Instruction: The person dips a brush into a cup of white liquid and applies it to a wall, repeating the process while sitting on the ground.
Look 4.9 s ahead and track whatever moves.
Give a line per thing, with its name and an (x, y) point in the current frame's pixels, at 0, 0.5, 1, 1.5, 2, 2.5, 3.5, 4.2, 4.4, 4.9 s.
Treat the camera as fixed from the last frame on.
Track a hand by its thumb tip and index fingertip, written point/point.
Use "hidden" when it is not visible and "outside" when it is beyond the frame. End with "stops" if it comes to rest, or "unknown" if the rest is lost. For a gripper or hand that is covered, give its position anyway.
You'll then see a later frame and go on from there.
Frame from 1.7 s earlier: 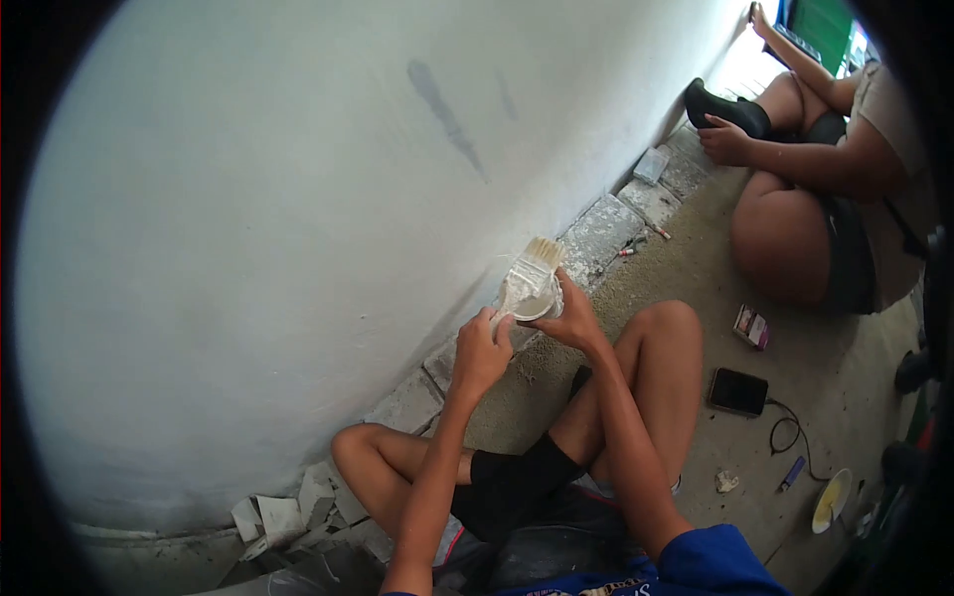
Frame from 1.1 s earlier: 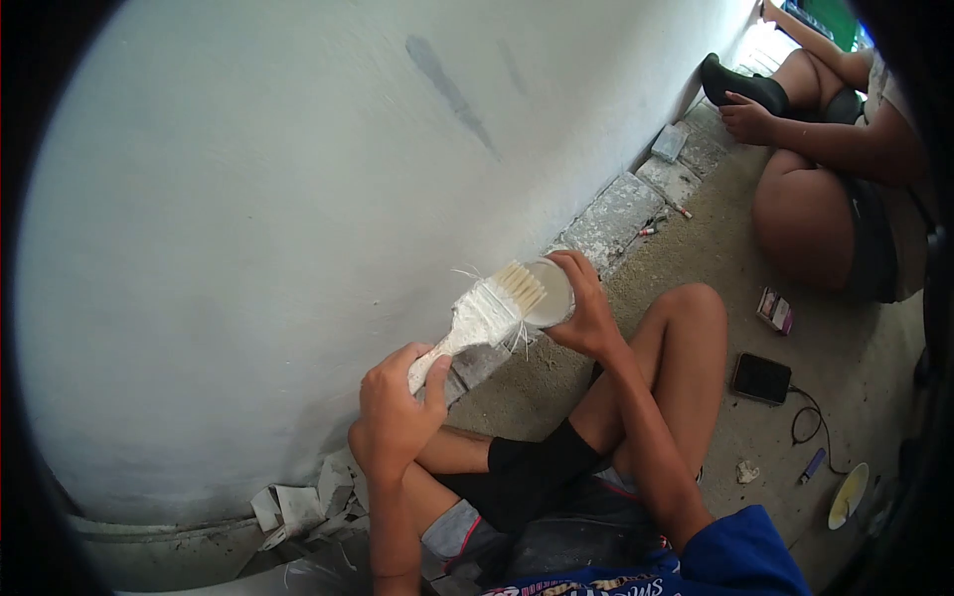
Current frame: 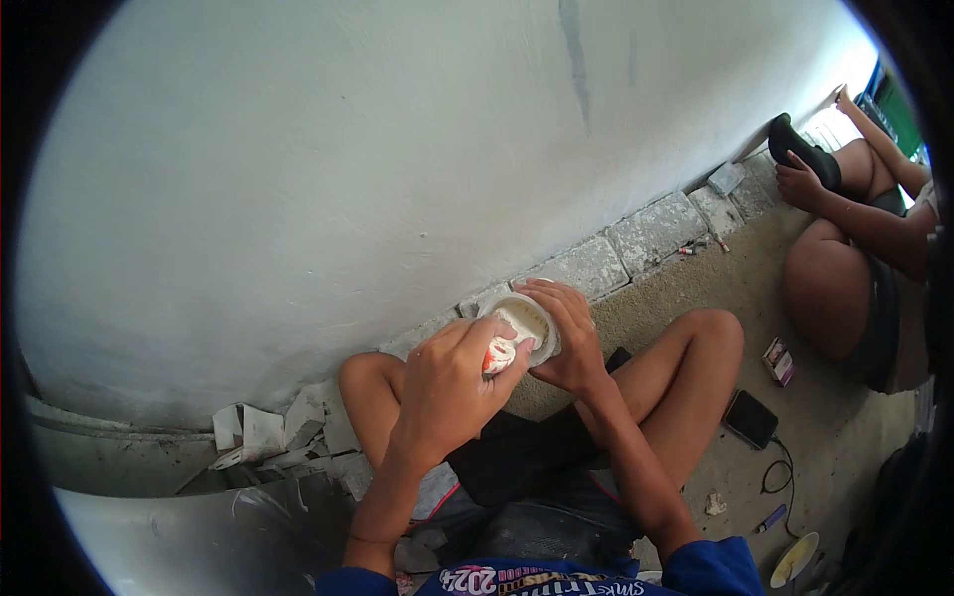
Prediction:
paintbrush with white-wrapped handle: (502, 343) (508, 346) (498, 350) (498, 339) (483, 348) (498, 343) (503, 346) (531, 324) (543, 317) (578, 250)
small plastic cup of white liquid: (519, 329) (521, 331) (522, 334) (522, 330) (510, 326) (515, 322) (517, 321) (573, 291) (584, 285) (641, 270)
left hand: (528, 345)/(503, 331) (533, 350)/(512, 342) (517, 352)/(496, 346) (516, 339)/(497, 343) (498, 345)/(486, 348) (486, 350)/(478, 351) (481, 374)/(478, 364) (508, 372)/(500, 344) (523, 362)/(515, 339) (584, 304)/(571, 280)
right hand: (515, 346)/(524, 291) (522, 346)/(531, 294) (517, 355)/(526, 297) (522, 352)/(530, 297) (511, 351)/(527, 294) (519, 345)/(533, 292) (537, 346)/(537, 287) (558, 310)/(590, 265) (568, 301)/(601, 257) (619, 285)/(660, 249)

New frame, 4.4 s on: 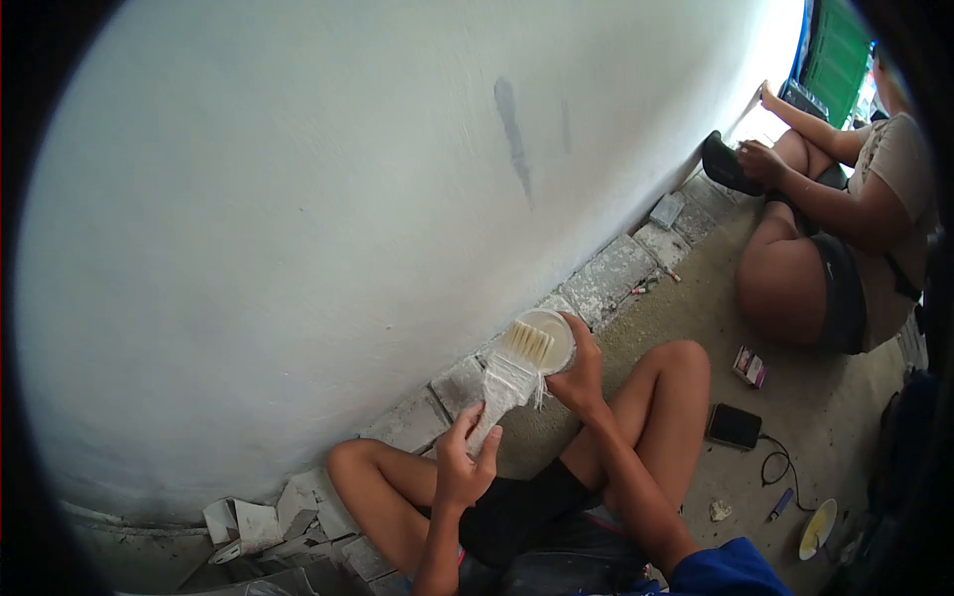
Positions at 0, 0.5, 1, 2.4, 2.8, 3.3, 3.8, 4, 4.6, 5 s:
paintbrush with white-wrapped handle: (508, 380) (535, 313) (537, 192) (562, 151) (566, 203) (572, 224) (567, 185) (574, 239) (581, 215) (558, 131)
small plastic cup of white liquid: (543, 343) (594, 319) (616, 309) (626, 304) (634, 302) (629, 304) (625, 302) stops
left hand: (496, 427)/(485, 406) (545, 365)/(529, 344) (561, 232)/(558, 224) (584, 195)/(582, 194) (584, 248)/(566, 233) (580, 268)/(561, 239) (578, 241)/(557, 208) (577, 286)/(561, 255) (582, 261)/(562, 227) (574, 201)/(545, 152)
right hand: (529, 361)/(554, 314) (576, 337)/(609, 296) (597, 324)/(629, 288) (603, 316)/(639, 287) (610, 311)/(649, 286) (608, 313)/(646, 287) (602, 313)/(640, 287) (603, 313)/(639, 287) (599, 315)/(635, 290) (592, 315)/(631, 289)

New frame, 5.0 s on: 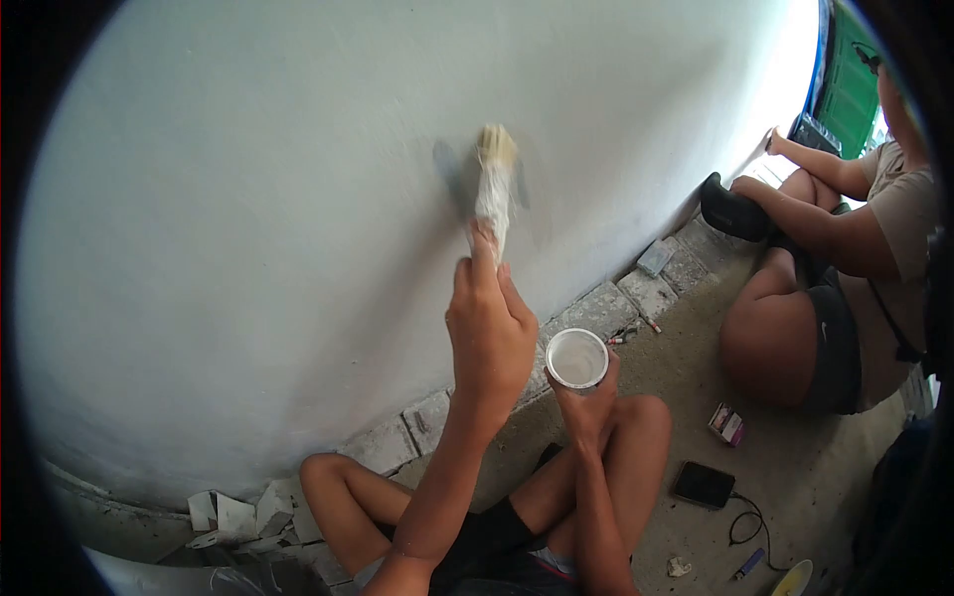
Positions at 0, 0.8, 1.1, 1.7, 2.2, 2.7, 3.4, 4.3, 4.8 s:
paintbrush with white-wrapped handle: (493, 198) (512, 279) (472, 205) (485, 242) (501, 302) (504, 325) (499, 337) (463, 198) (526, 303)
left hand: (506, 270)/(479, 220) (510, 338)/(494, 299) (488, 295)/(454, 235) (484, 325)/(461, 271) (497, 359)/(481, 316) (496, 383)/(484, 338) (495, 390)/(483, 348) (475, 289)/(451, 232) (517, 367)/(509, 322)

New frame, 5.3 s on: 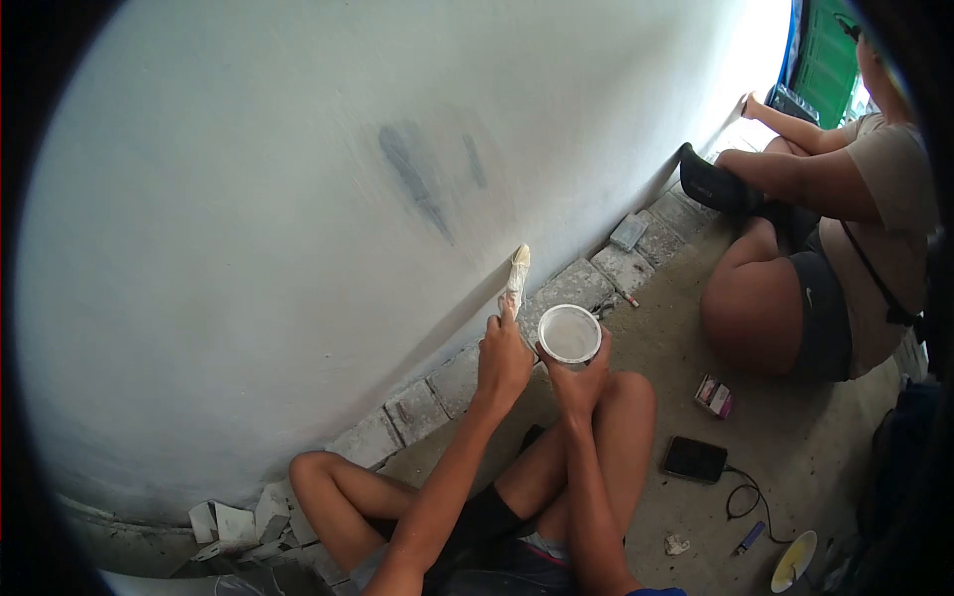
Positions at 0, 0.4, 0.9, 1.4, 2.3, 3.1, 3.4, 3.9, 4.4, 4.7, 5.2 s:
paintbrush with white-wrapped handle: (514, 285) (497, 250) (484, 259) (490, 259) (495, 296) (477, 252) (499, 333) (427, 401) (411, 413) stops
small plastic cup of white liquid: (569, 334) (567, 331) (566, 332) (564, 334) hidden (560, 333) (569, 334) (512, 346) (480, 358) (474, 357) (461, 365)
left hand: (514, 330)/(500, 297) (498, 310)/(483, 275) (485, 308)/(472, 281) (496, 310)/(482, 278) (490, 342)/(478, 307) (469, 316)/(457, 281) (487, 374)/(481, 347) (418, 432)/(432, 419) (399, 445)/(426, 431) (395, 447)/(420, 435) (396, 444)/(414, 448)

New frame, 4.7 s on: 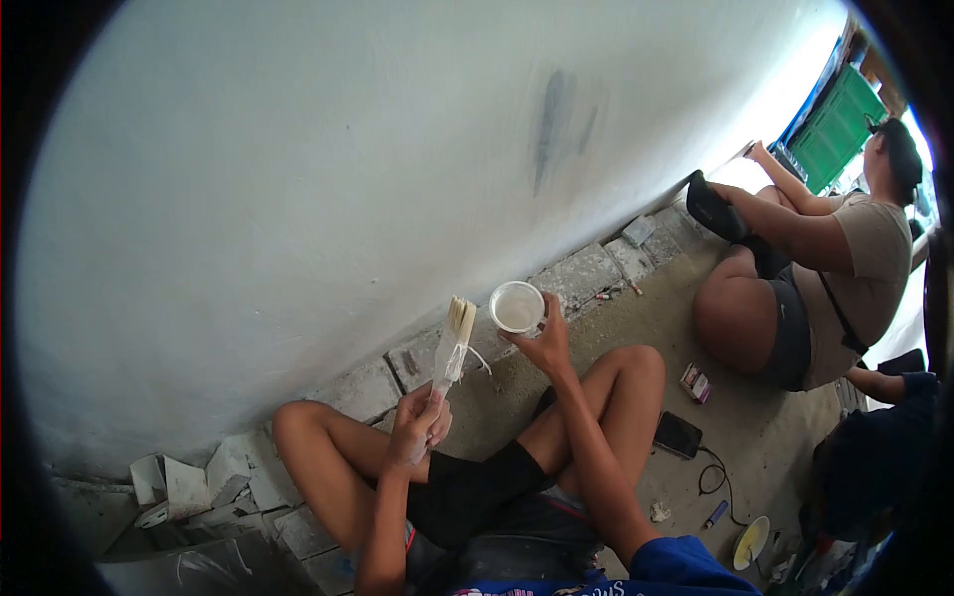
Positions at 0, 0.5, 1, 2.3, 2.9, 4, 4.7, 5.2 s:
left hand: (439, 391)/(460, 381) (435, 389)/(453, 394) (434, 388)/(447, 393) (436, 382)/(449, 386) (431, 382)/(441, 378) (434, 384)/(448, 382) (441, 385)/(452, 378) (437, 391)/(445, 387)
right hand: (502, 331)/(533, 294) (548, 320)/(576, 278) (612, 353)/(611, 260) (465, 483)/(471, 464) (474, 407)/(496, 385) (575, 199)/(577, 220) (560, 338)/(592, 323) (569, 350)/(591, 335)

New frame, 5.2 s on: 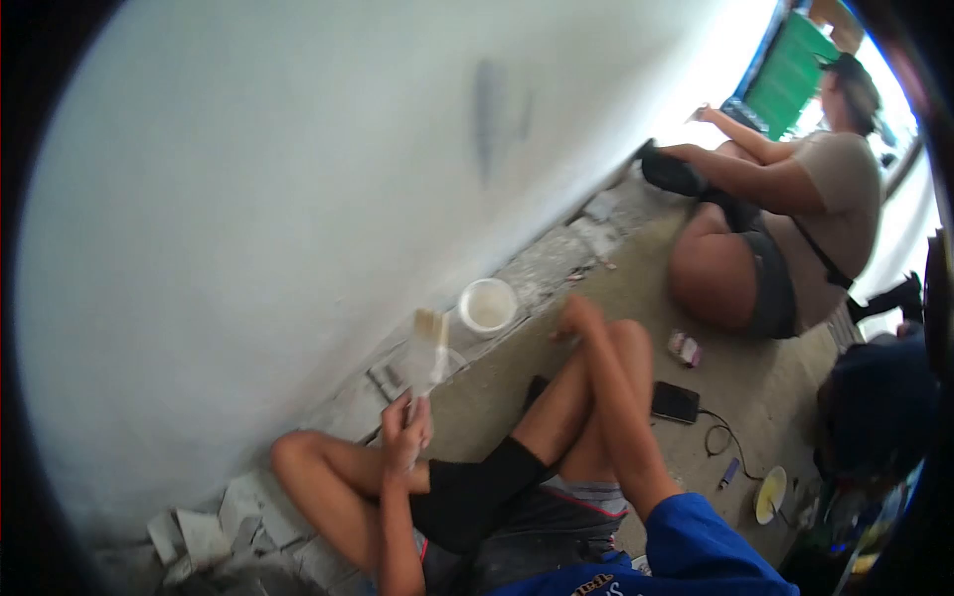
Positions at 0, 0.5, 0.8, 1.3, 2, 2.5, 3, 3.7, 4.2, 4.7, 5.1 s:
paintbrush with white-wrapped handle: (426, 361) (421, 359) (412, 360) (406, 360) (392, 352) (404, 350) (394, 349) (409, 358) stops
left hand: (421, 400)/(429, 395) (417, 394)/(427, 400) (409, 390)/(414, 408) (408, 388)/(415, 399) (396, 400)/(405, 399) (408, 393)/(415, 399) (403, 389)/(411, 393) (410, 393)/(417, 401) (406, 394)/(409, 393) (411, 395)/(418, 403) (408, 396)/(412, 389)
right hand: (550, 336)/(570, 318) (540, 329)/(554, 308) (529, 321)/(532, 300) (511, 332)/(516, 315) (497, 344)/(503, 316) (493, 353)/(500, 323) (498, 350)/(499, 327) (497, 350)/(504, 325) (487, 354)/(493, 296) (484, 341)/(487, 301) (486, 334)/(488, 298)

